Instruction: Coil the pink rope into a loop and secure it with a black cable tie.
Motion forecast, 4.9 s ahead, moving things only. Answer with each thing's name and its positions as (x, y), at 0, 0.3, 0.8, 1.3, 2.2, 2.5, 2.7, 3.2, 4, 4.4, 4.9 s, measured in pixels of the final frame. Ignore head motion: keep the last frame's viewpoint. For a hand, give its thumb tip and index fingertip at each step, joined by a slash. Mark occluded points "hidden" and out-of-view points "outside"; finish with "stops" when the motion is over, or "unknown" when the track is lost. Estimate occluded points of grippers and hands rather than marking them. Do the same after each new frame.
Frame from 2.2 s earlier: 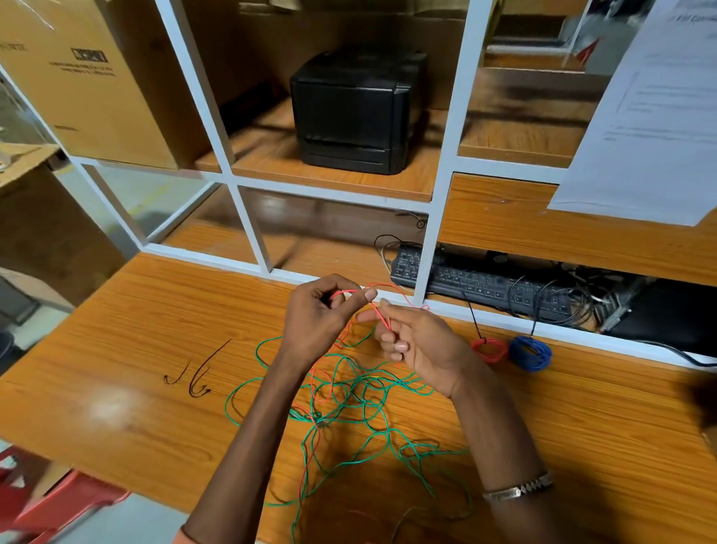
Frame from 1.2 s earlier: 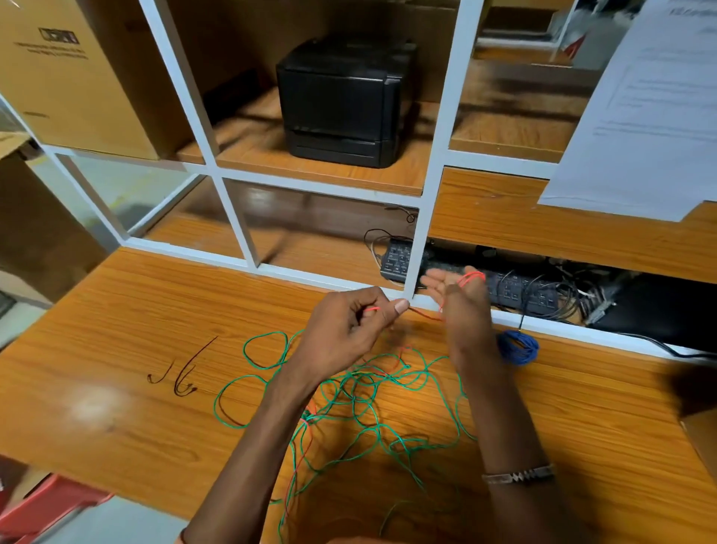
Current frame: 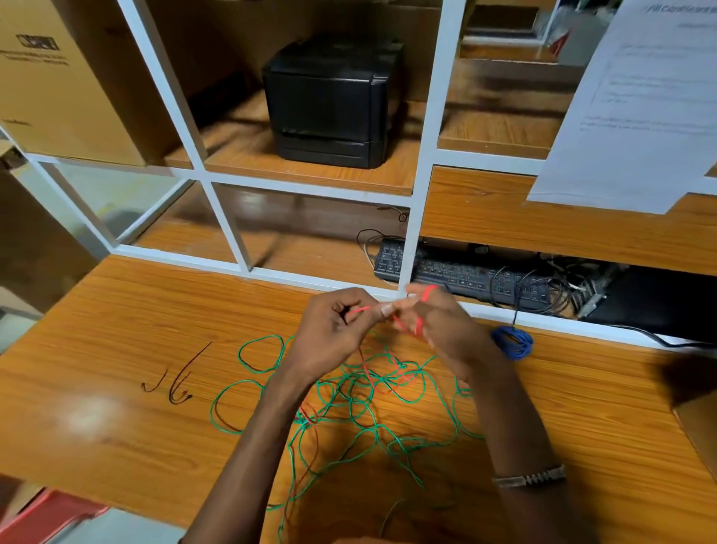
pink rope: (419, 311) (388, 330) (395, 315) (472, 286) (419, 288) (456, 270) (475, 268) (399, 343) (388, 325) (400, 333) (390, 306)
left hand: (387, 308)/(382, 321) (373, 304)/(366, 301) (381, 296)/(382, 315) (397, 311)/(395, 328) (398, 306)/(380, 338) (413, 339)/(391, 360) (400, 332)/(390, 350) (380, 301)/(370, 338) (370, 315)/(375, 311) (347, 311)/(344, 312) (364, 308)/(406, 344)
right hand: (402, 303)/(397, 291) (383, 299)/(351, 339) (412, 272)/(398, 303) (451, 277)/(448, 260) (444, 254)/(416, 245) (470, 243)/(453, 223) (436, 257)/(446, 245) (380, 325)/(385, 362) (398, 324)/(398, 345) (402, 327)/(414, 341) (392, 304)/(395, 317)

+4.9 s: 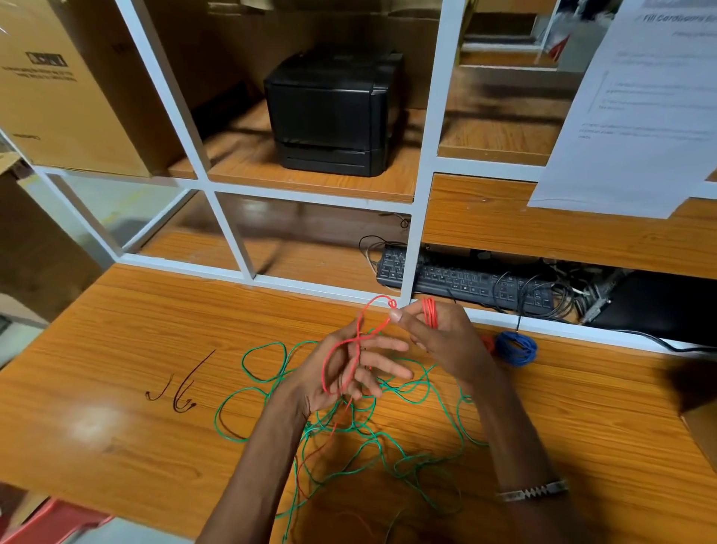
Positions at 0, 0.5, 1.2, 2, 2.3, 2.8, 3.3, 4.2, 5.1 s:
pink rope: (392, 314) (395, 324) (415, 306) (434, 309) (449, 307) (428, 313) (420, 317) (440, 317) (455, 292)
left hand: (366, 316)/(408, 351) (353, 302)/(368, 312) (359, 325)/(348, 346) (318, 294)/(333, 306) (332, 306)/(345, 320) (407, 315)/(405, 320) (392, 314)/(393, 308) (399, 328)/(389, 321) (373, 315)/(375, 328)
right hand: (394, 312)/(397, 324) (402, 323)/(401, 334) (419, 304)/(416, 321) (434, 311)/(432, 321) (438, 307)/(435, 313) (412, 310)/(400, 317) (400, 318)/(400, 340) (418, 318)/(422, 330) (476, 268)/(461, 252)

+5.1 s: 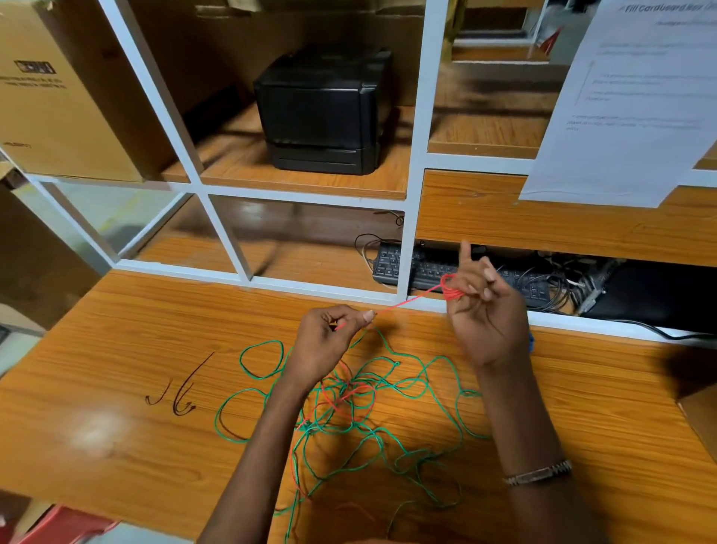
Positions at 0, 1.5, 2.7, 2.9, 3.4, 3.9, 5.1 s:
pink rope: (449, 287) (421, 316) (430, 308) (407, 315) (403, 336) (452, 295) (449, 271)
left hand: (368, 312)/(371, 325) (380, 289)/(371, 321) (397, 311)/(366, 337) (383, 315)/(350, 331) (358, 301)/(321, 333) (388, 312)/(345, 335) (376, 296)/(359, 327)
right hand: (470, 262)/(454, 246) (423, 270)/(398, 285) (392, 279)/(386, 311) (386, 286)/(373, 343) (404, 281)/(384, 370) (470, 257)/(441, 256) (481, 246)/(437, 233)

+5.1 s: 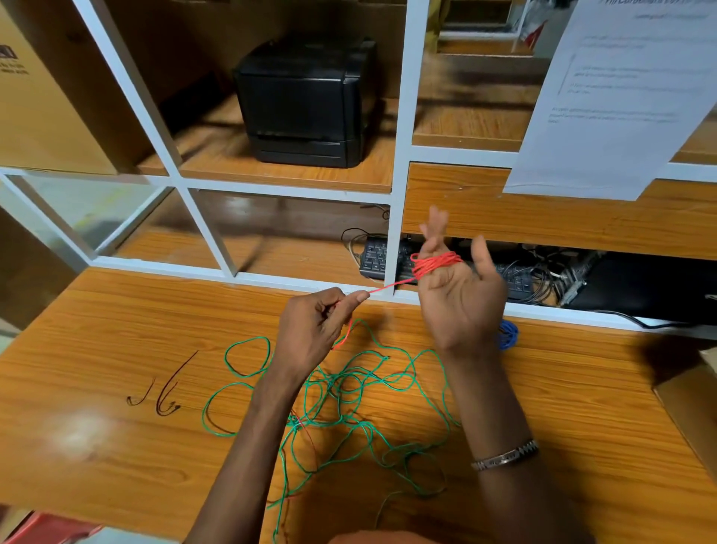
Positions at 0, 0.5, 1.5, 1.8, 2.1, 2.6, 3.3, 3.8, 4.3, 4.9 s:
pink rope: (434, 265) (409, 296) (446, 265) (393, 317) (376, 341) (455, 270) (363, 340) (452, 276) (383, 339) (412, 317)
left hand: (361, 290)/(344, 322) (369, 312)/(334, 313) (366, 302)/(331, 323) (357, 295)/(330, 300) (355, 302)/(344, 305) (363, 303)/(325, 331) (345, 286)/(319, 310) (368, 305)/(347, 334) (365, 290)/(348, 314) (390, 302)/(408, 311)
right hand: (465, 239)/(422, 226) (373, 281)/(384, 316) (468, 225)/(438, 227) (390, 262)/(351, 311) (364, 285)/(342, 382) (503, 233)/(442, 229) (349, 291)/(323, 375) (493, 247)/(440, 236) (381, 285)/(345, 351) (411, 285)/(401, 311)

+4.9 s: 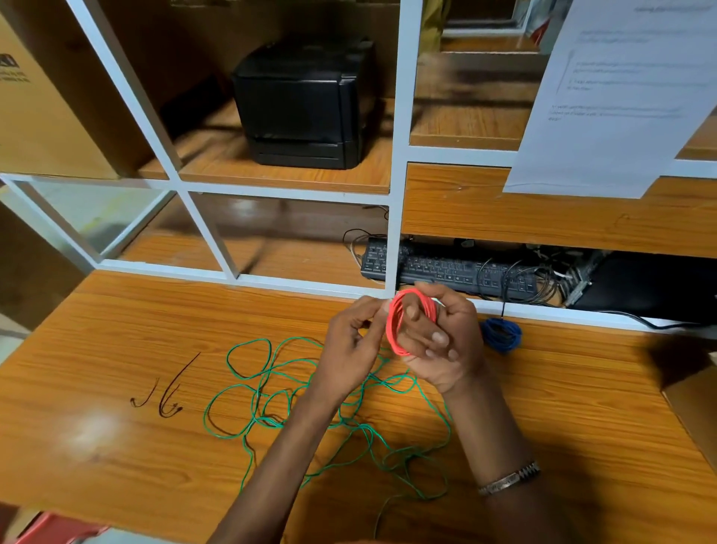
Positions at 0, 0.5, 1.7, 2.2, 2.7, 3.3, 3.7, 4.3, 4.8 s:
pink rope: (408, 320) (420, 321) (399, 340) (409, 352) (363, 344) (302, 336) (281, 341) (203, 384) (153, 442)
left hand: (387, 304)/(405, 313) (398, 311)/(417, 343) (386, 343)/(394, 331) (380, 347)/(405, 344) (348, 345)/(356, 334) (282, 334)/(293, 321) (265, 326)/(286, 337) (187, 375)/(205, 376) (139, 438)/(158, 432)
right hand: (407, 287)/(396, 314) (413, 269)/(404, 336) (393, 297)/(350, 349) (408, 324)/(354, 347) (363, 315)/(328, 338) (310, 298)/(292, 327) (276, 303)/(282, 331) (199, 358)/(209, 371) (135, 409)/(157, 426)

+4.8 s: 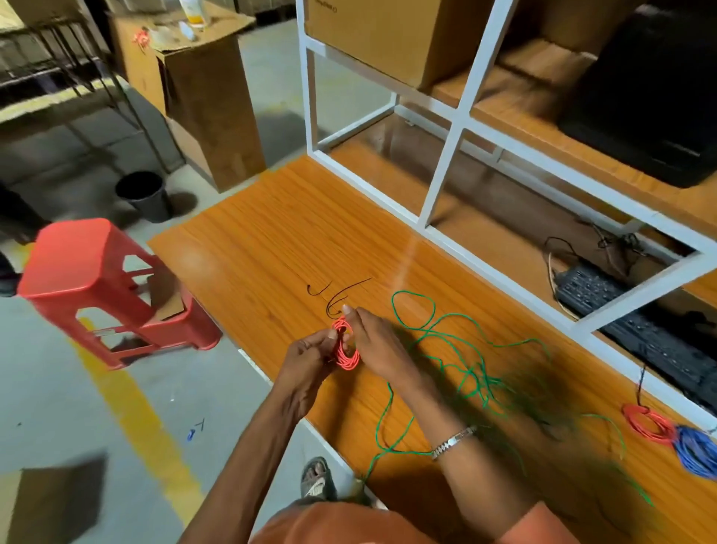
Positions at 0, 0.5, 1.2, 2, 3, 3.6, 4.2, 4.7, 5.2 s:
pink rope: (346, 344) (314, 326) (301, 325) (312, 309) (521, 327) (547, 336) (537, 342) (544, 346) (546, 362)
black cable tie: (333, 303) (333, 303) (335, 302) (359, 295) (503, 334) (525, 337) (518, 324) (529, 323) (537, 336)
left hand: (336, 334)/(352, 339) (301, 316)/(312, 324) (288, 318)/(297, 319) (300, 302)/(308, 302) (509, 326)/(512, 310) (530, 340)/(530, 322) (526, 340)/(521, 325) (537, 340)/(531, 315) (538, 353)/(550, 337)
right hand: (346, 309)/(352, 333) (338, 294)/(344, 307) (340, 305)/(341, 307) (354, 290)/(361, 296) (525, 347)/(531, 344) (549, 341)/(560, 346) (546, 367)/(533, 347) (579, 336)/(572, 338) (577, 345)/(567, 349)

